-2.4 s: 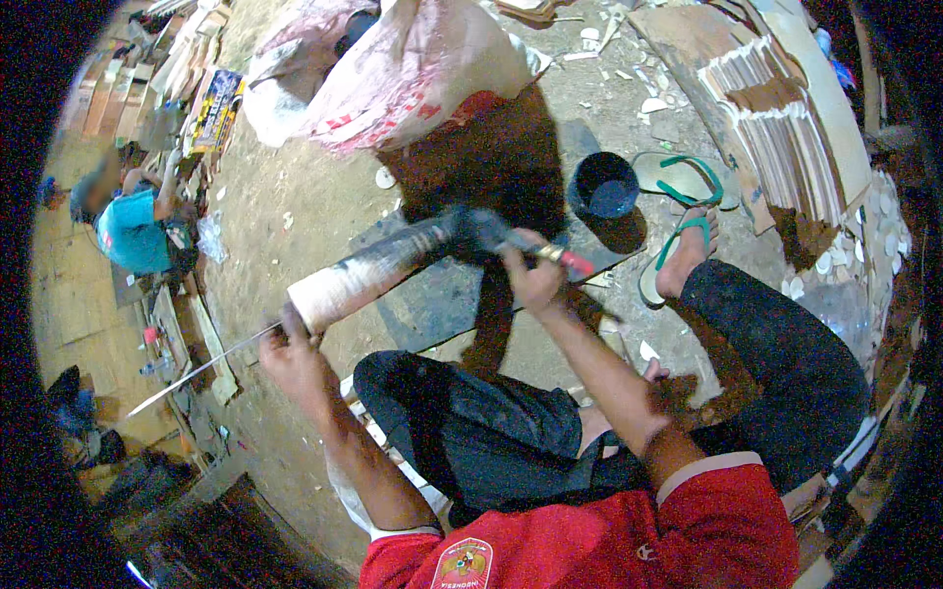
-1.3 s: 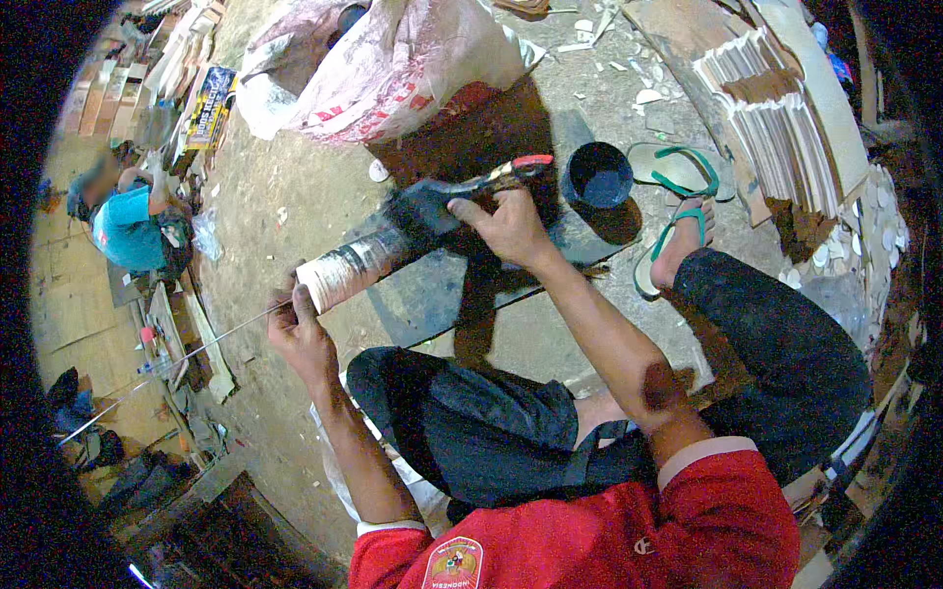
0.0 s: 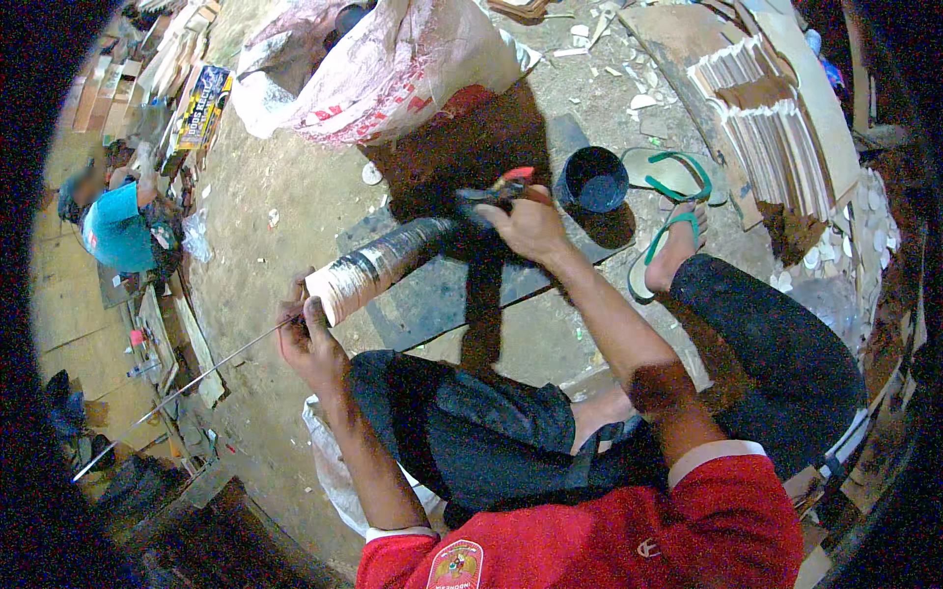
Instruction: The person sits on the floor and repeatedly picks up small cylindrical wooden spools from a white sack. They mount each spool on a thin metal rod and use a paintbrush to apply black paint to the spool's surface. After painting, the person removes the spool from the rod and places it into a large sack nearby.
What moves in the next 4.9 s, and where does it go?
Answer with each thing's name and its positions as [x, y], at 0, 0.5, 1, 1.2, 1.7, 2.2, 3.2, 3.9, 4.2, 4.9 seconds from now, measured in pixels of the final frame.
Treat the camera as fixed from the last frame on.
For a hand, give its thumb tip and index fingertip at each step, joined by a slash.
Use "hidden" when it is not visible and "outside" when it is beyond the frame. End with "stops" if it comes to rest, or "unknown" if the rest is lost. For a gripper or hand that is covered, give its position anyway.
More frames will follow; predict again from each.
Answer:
paintbrush with red-tipped handle: [491, 194] [471, 186] [490, 188] [507, 198] [474, 224] [478, 305] [486, 217] [463, 244] [500, 257] [613, 161]
cylinder of wooden spools on a thin metal rod: [376, 267] [373, 271] [378, 280] [388, 274] [382, 276] [384, 266] [367, 237] [357, 241] [366, 233] [365, 241]
left hand: [310, 297]/[310, 301] [313, 299]/[312, 290] [321, 310]/[323, 310] [330, 312]/[331, 313] [328, 306]/[329, 306] [326, 298]/[319, 286] [301, 244]/[307, 253] [305, 243]/[309, 253] [304, 242]/[311, 253] [296, 252]/[302, 256]
right hand: [478, 208]/[502, 208] [469, 215]/[480, 215] [474, 205]/[484, 199] [492, 219]/[514, 213] [469, 241]/[469, 230] [469, 304]/[467, 278] [478, 231]/[480, 224] [466, 253]/[466, 236] [470, 251]/[476, 237] [587, 166]/[599, 177]

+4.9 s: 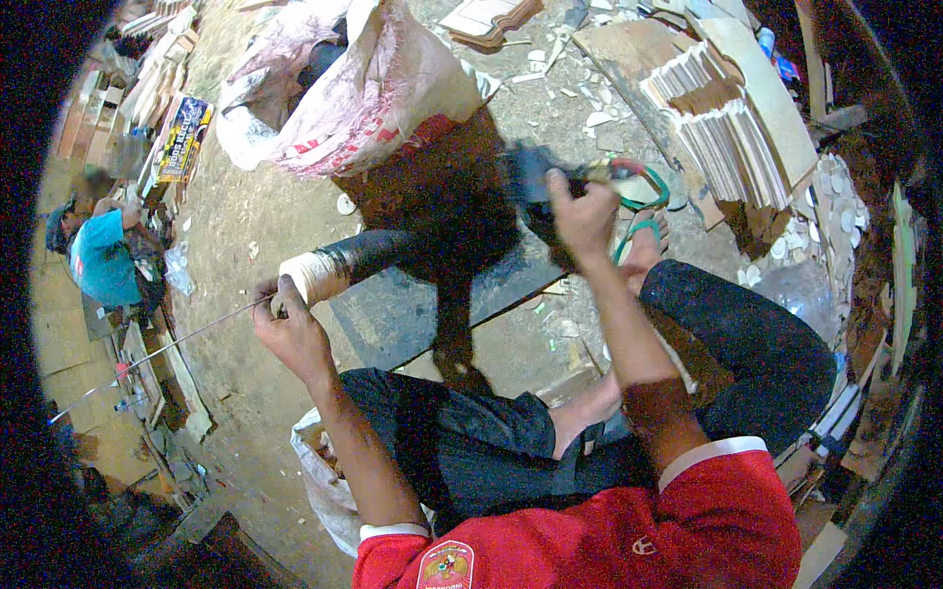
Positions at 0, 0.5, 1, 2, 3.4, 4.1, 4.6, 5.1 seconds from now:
paintbrush with red-tipped handle: [567, 177] [562, 179] [540, 174] [405, 212] [423, 234] [437, 252] [420, 249] [439, 282]
cylinder of wooden spools on a thin metal rod: [342, 264] [346, 257] [344, 248] [322, 275] [328, 253] [326, 251] [330, 260] [335, 255]
left hand: [280, 274]/[285, 279] [289, 264]/[293, 271] [292, 256]/[293, 264] [306, 271]/[302, 267] [286, 254]/[292, 261] [298, 252]/[304, 263] [298, 258]/[303, 268] [299, 262]/[311, 275]
right hand: [543, 183]/[555, 193] [551, 195]/[575, 196] [529, 177]/[534, 182] [402, 241]/[419, 236] [397, 253]/[406, 244] [399, 274]/[408, 249] [399, 266]/[410, 248] [397, 285]/[400, 266]

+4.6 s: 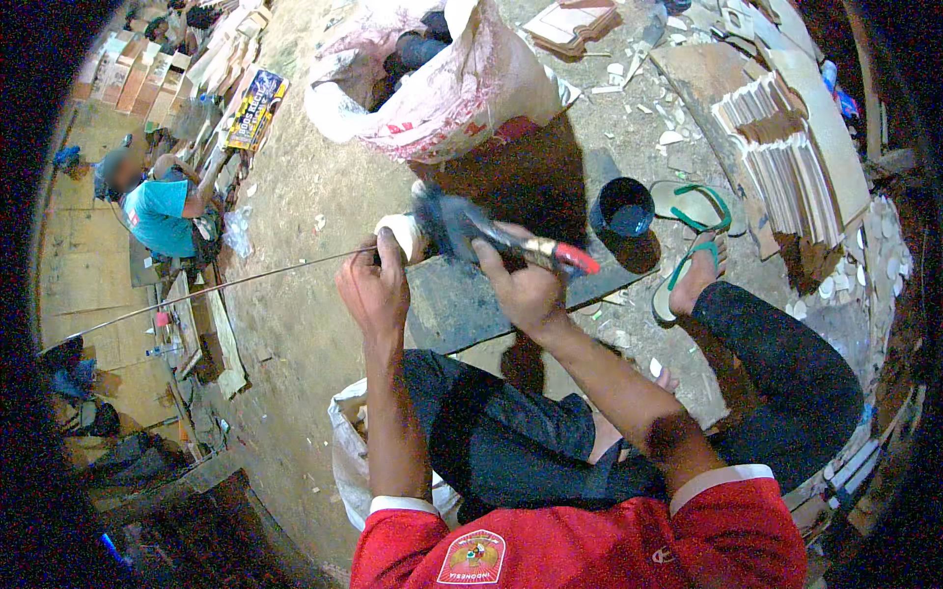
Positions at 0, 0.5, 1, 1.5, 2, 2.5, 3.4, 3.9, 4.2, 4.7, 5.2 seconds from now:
paintbrush with red-tipped handle: [501, 239] [516, 272] [513, 280] [515, 273] [522, 276] [538, 269] [504, 240] [514, 238] [536, 267] [541, 247] [541, 241]
cylinder of wooden spools on a thin metal rod: [411, 237] [417, 234] [421, 232] [426, 237] [430, 233] [440, 251] [418, 248] [425, 263] [441, 255] [447, 261] [445, 267]
left hand: [381, 231]/[382, 241] [381, 234]/[390, 250] [379, 231]/[389, 247] [392, 234]/[402, 250] [391, 235]/[401, 248] [415, 270]/[407, 279] [389, 250]/[406, 269] [414, 265]/[407, 281] [419, 274]/[410, 283] [430, 275]/[420, 284] [427, 275]/[419, 285]
right hand: [480, 252]/[491, 236] [477, 269]/[481, 252] [478, 277]/[482, 261] [483, 268]/[491, 247] [483, 280]/[487, 262] [500, 284]/[505, 270] [472, 253]/[483, 241] [479, 266]/[485, 247] [499, 283]/[497, 270] [509, 274]/[520, 252] [511, 272]/[522, 251]

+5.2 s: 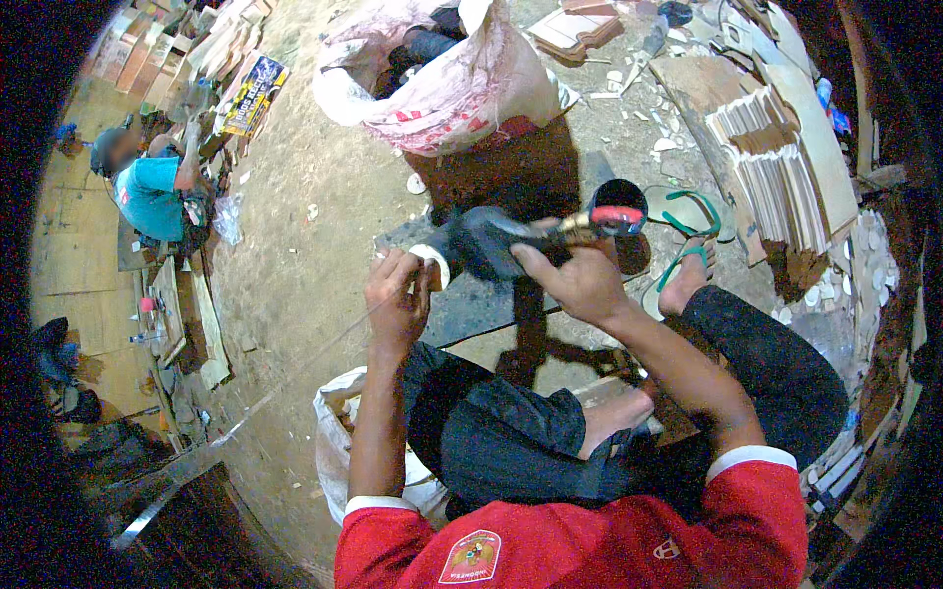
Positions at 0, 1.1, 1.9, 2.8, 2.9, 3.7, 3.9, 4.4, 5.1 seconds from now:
paintbrush with red-tipped handle: [542, 233] [509, 228] [514, 227] [520, 216] [540, 228] [504, 192] [503, 226] [406, 294] [528, 228]
cylinder of wooden spools on a thin metal rod: [445, 255] [422, 243] [434, 251] [446, 261] [453, 249] [451, 268] [425, 293] [427, 267] [420, 281]
left hand: [426, 263]/[418, 272] [396, 241]/[401, 249] [412, 253]/[416, 265] [429, 263]/[428, 284] [425, 262]/[425, 283] [407, 292]/[412, 305] [366, 316]/[380, 329] [338, 301]/[349, 308] [349, 326]/[354, 331]
right hand: [513, 260]/[522, 242] [476, 247]/[481, 227] [481, 259]/[487, 241] [495, 241]/[503, 241] [517, 257]/[530, 255] [482, 229]/[504, 217] [492, 256]/[501, 248] [411, 314]/[413, 300] [505, 232]/[511, 238]

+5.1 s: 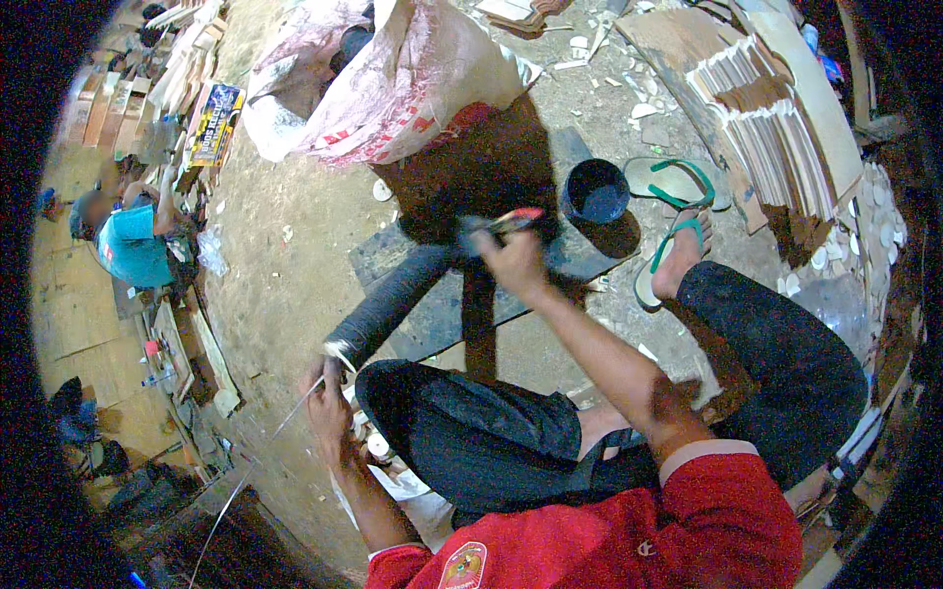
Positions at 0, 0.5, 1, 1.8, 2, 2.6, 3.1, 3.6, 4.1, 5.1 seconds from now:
paintbrush with red-tipped handle: [498, 227] [562, 224] [491, 269] [617, 170] [598, 177] [580, 179] [393, 341] [422, 330] [415, 337] [446, 304]
cylinder of wooden spools on a thin metal rod: [389, 302] [413, 300] [397, 313] [418, 302] [417, 301] [417, 300] [418, 291] [395, 281] [386, 276] [381, 279]
left hand: [324, 361]/[332, 363] [316, 345]/[317, 348] [320, 353]/[317, 352] [323, 351]/[321, 350] [321, 351]/[319, 351] [323, 340]/[322, 340] [320, 337]/[322, 340] [319, 316]/[325, 323] [316, 306]/[322, 317] [332, 300]/[330, 308]
right hand: [473, 236]/[481, 239] [545, 226]/[553, 224] [465, 288]/[469, 280] [606, 181]/[628, 186] [593, 191]/[610, 185] [570, 196]/[585, 203] [399, 346]/[399, 332] [442, 315]/[444, 305] [426, 333]/[420, 317] [410, 323]/[416, 302]

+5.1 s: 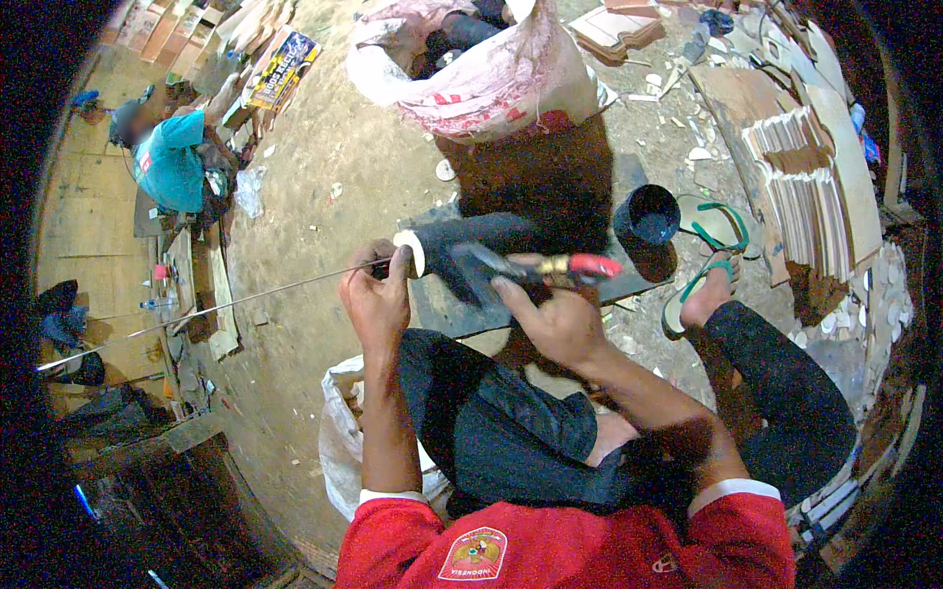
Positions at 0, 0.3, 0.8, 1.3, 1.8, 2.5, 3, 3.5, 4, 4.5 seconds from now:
paintbrush with red-tipped handle: [528, 271] [511, 234] [521, 235] [521, 215] [514, 215] [547, 261] [541, 230] [466, 258] [411, 279] [429, 282]
cylinder of wooden spools on a thin metal rod: [454, 241] [438, 252] [434, 244] [435, 236] [446, 242] [452, 225] [448, 242] [442, 250] [437, 257] [432, 262]
left hand: [400, 250]/[395, 257] [407, 252]/[403, 260] [401, 245]/[399, 253] [402, 241]/[399, 250] [411, 242]/[405, 254] [402, 233]/[399, 235] [403, 259]/[403, 263] [372, 272]/[374, 291] [351, 282]/[356, 301] [353, 298]/[354, 301]
right hand: [492, 280]/[497, 264] [481, 254]/[490, 233] [492, 253]/[498, 236] [490, 227]/[502, 212] [482, 243]/[489, 220] [523, 265]/[532, 250] [511, 245]/[522, 247] [449, 284]/[457, 270] [419, 298]/[425, 288] [452, 284]/[453, 277]

